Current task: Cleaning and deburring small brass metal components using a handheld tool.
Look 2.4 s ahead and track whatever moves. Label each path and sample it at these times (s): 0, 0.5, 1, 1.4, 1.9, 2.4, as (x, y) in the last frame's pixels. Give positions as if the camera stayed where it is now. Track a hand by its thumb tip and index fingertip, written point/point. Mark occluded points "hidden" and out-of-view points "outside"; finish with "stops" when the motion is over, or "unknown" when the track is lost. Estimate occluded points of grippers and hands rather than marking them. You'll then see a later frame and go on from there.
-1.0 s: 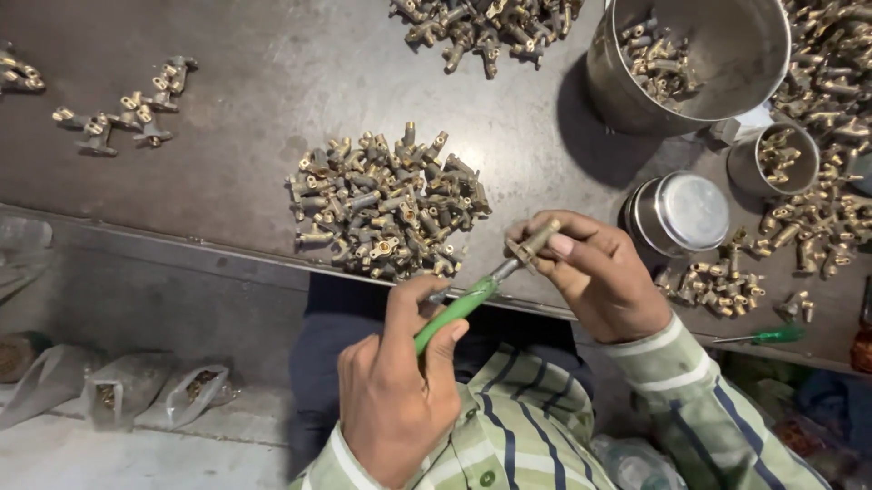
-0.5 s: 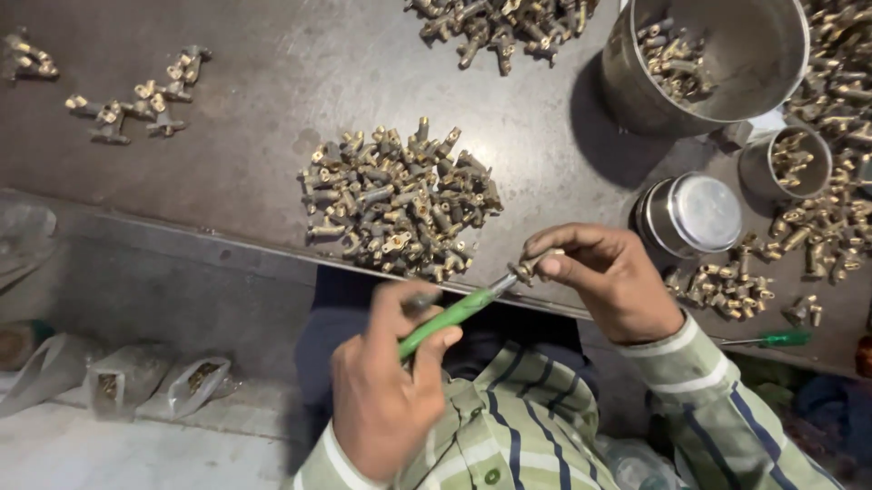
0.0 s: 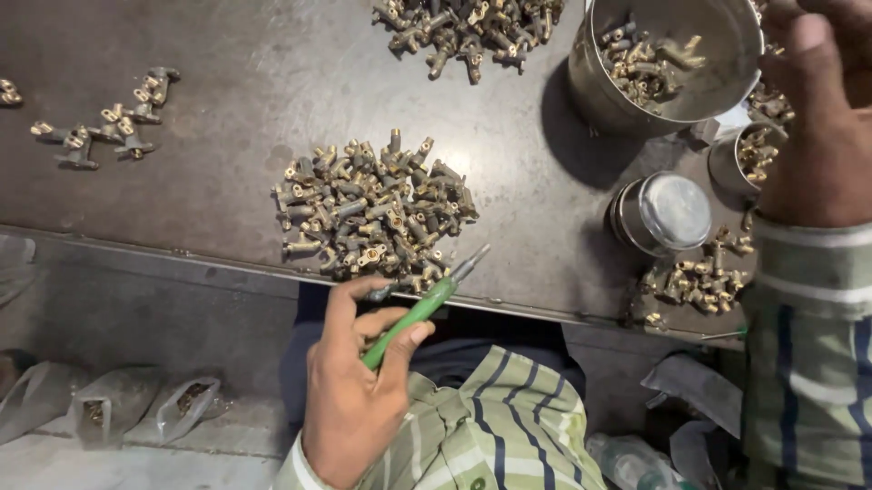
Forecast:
green-handled deburring tool: (422, 310) (380, 318) (470, 298) (460, 307) (366, 352) (449, 327)
small brass fitting: hidden (474, 213) (535, 260) (509, 279) (406, 306) (485, 264)
left hand: (413, 325)/(385, 284) (374, 336)/(342, 299) (461, 315)/(443, 277) (432, 352)/(455, 296) (360, 369)/(346, 344) (430, 336)/(417, 294)
right hand: (776, 62)/(774, 15) (478, 222)/(482, 210) (551, 253)/(542, 245) (500, 268)/(501, 287) (492, 250)/(471, 259) (543, 221)/(520, 202)

